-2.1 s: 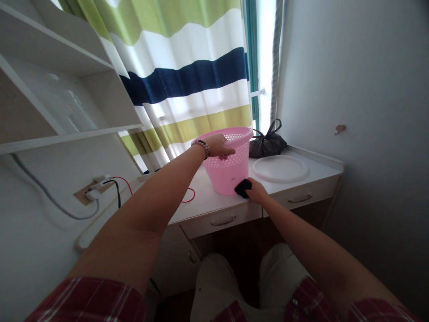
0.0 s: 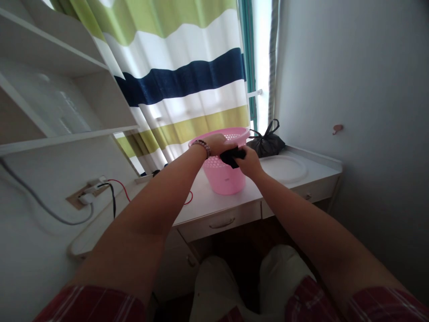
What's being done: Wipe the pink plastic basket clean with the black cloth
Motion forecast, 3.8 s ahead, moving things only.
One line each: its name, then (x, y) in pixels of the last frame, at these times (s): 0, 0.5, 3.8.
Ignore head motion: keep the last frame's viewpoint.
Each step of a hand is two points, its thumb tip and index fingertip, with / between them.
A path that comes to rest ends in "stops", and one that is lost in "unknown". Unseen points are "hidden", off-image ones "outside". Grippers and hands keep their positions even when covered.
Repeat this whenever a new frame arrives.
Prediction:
pink plastic basket: (224, 165) (225, 161) (220, 149)
black cloth: (232, 157) (237, 189) (227, 167)
left hand: (236, 145)/(225, 153) (236, 141)/(225, 155) (227, 136)/(220, 139)
right hand: (237, 158)/(237, 154) (238, 192)/(241, 187) (232, 171)/(231, 164)

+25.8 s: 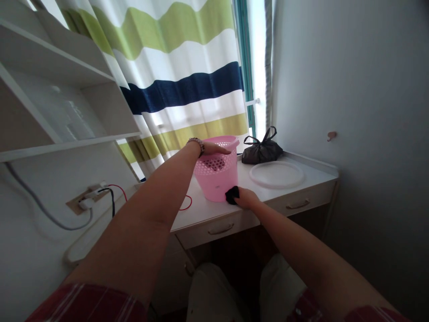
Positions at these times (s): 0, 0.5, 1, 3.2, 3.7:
black cloth: (232, 195) (235, 164) (233, 193) stops
right hand: (233, 198)/(234, 192) (237, 164)/(235, 159) (234, 196)/(238, 193) stops

